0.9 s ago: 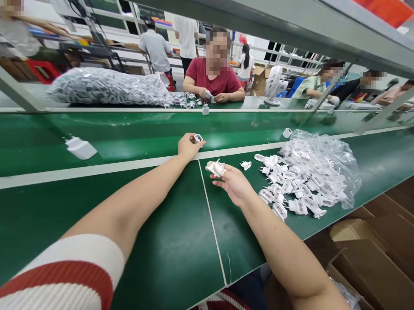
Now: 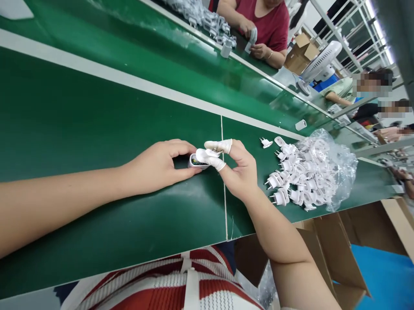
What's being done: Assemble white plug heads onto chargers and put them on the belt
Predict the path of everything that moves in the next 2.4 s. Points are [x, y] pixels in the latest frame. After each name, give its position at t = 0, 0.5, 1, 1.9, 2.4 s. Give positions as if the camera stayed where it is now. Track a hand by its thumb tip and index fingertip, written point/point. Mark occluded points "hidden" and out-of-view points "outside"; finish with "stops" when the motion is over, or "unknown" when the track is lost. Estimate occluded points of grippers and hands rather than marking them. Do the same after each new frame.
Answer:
white charger body: [197, 161] [188, 160] [185, 159] [200, 156] [161, 55]
white plug head: [206, 155] [186, 154] [182, 154] [207, 144] [157, 34]
left hand: [205, 168]/[204, 161] [202, 166]/[204, 162] [200, 165]/[204, 162] [203, 165]/[208, 156] [165, 68]/[156, 63]
right hand: [207, 155]/[203, 146] [201, 156]/[191, 151] [203, 156]/[196, 152] [199, 159]/[202, 140] [225, 141]/[222, 131]

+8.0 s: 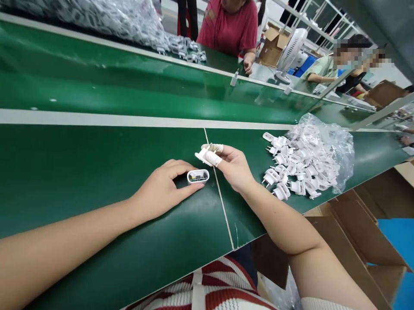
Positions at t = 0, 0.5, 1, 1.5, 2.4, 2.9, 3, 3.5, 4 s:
white charger body: [198, 177] [186, 174] [177, 177] [175, 179] [170, 178] [181, 183] [184, 182] [192, 183] [194, 188]
white plug head: [204, 155] [207, 166] [196, 172] [196, 175] [195, 174] [198, 176] [199, 174] [200, 172] [202, 174]
right hand: [203, 155]/[203, 149] [201, 165]/[207, 161] [196, 173]/[193, 169] [197, 174]/[194, 170] [202, 169]/[197, 170] [210, 173]/[197, 173] [213, 173]/[198, 173] [210, 174]/[197, 177] [204, 176]/[194, 173]

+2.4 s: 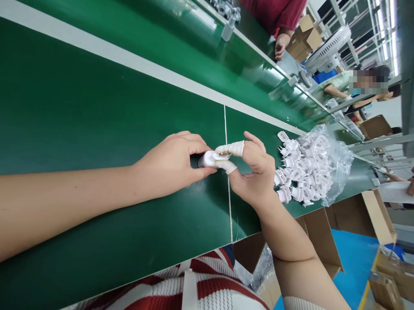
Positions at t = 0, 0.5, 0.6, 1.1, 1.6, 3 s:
white charger body: [205, 161] [217, 171] [221, 171] [231, 174] [228, 182] [219, 168]
white plug head: [212, 158] [219, 165] [222, 164] [226, 162] [223, 165] [218, 159]
right hand: [224, 156]/[219, 155] [231, 162]/[219, 159] [233, 163]/[220, 159] [228, 163]/[215, 163] [220, 163]/[212, 157] [219, 157]/[221, 152]

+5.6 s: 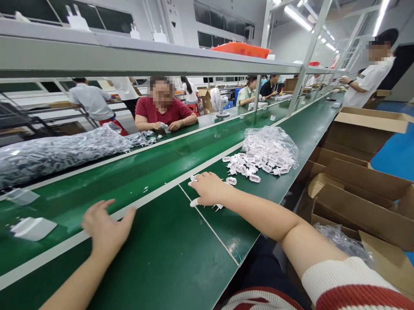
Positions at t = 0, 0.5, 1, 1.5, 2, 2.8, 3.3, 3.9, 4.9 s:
white plug head: [193, 178] [191, 193] [184, 209] [183, 206] [180, 210] [173, 207] [171, 208] [172, 208] [176, 211]
handful of white plug heads: [220, 195] [222, 186] stops
left hand: [139, 205]/[120, 201] [175, 214]/[166, 205] [179, 217]/[178, 211] [177, 219]/[176, 217] [176, 218]/[176, 218] [172, 220]/[176, 220] [175, 221]/[174, 214] [173, 221]/[173, 214] [175, 222]/[179, 219]
right hand: [199, 199]/[194, 187] [196, 195]/[187, 197] [188, 217]/[174, 205] [186, 217]/[175, 212] [178, 218]/[172, 210] [180, 209]/[178, 207] [178, 210]/[179, 211] [178, 213]/[180, 212] [177, 224]/[179, 217]

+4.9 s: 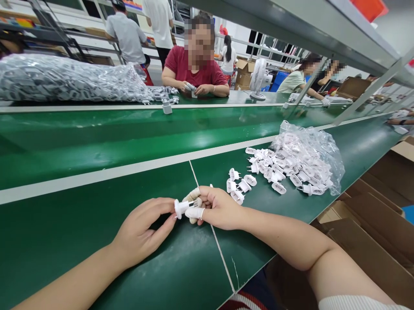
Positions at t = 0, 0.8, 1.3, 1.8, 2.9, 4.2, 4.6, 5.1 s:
white plug head: [181, 208] [181, 208] [181, 209] [181, 210] [180, 209] [190, 195] [184, 214] [185, 212]
left hand: [175, 212]/[181, 211] [174, 212]/[180, 212] [174, 213]/[181, 213] [175, 213]/[181, 213] [173, 215]/[181, 211] [174, 201]/[172, 190] [183, 170]/[173, 165] [235, 142]/[223, 128]
right hand: [177, 221]/[182, 206] [180, 220]/[182, 206] [179, 221]/[182, 206] [179, 221]/[182, 206] [179, 220]/[181, 207] [189, 201]/[187, 176] [190, 219]/[173, 204] [186, 245]/[165, 253]

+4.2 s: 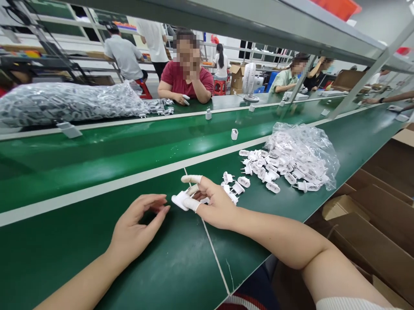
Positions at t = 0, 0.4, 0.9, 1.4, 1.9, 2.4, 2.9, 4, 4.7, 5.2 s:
white plug head: [180, 201] [176, 219] [177, 217] [178, 215] [179, 212] [171, 203] [169, 216] [168, 220] [171, 220] [171, 224]
white charger body: [234, 134] [234, 134] [234, 134] [233, 142] [156, 208] [159, 221] [163, 223] [155, 228] [146, 235] [140, 227]
left hand: [167, 207]/[166, 197] [176, 177]/[168, 173] [228, 145]/[216, 132] [220, 144]/[214, 141] [175, 202]/[169, 194] [181, 223]/[185, 213] [185, 226]/[184, 217] [181, 224]/[185, 218] [182, 223]/[185, 219] [163, 218]/[177, 206]
right hand: [178, 206]/[178, 182] [183, 223]/[165, 210] [179, 249]/[159, 258] unknown

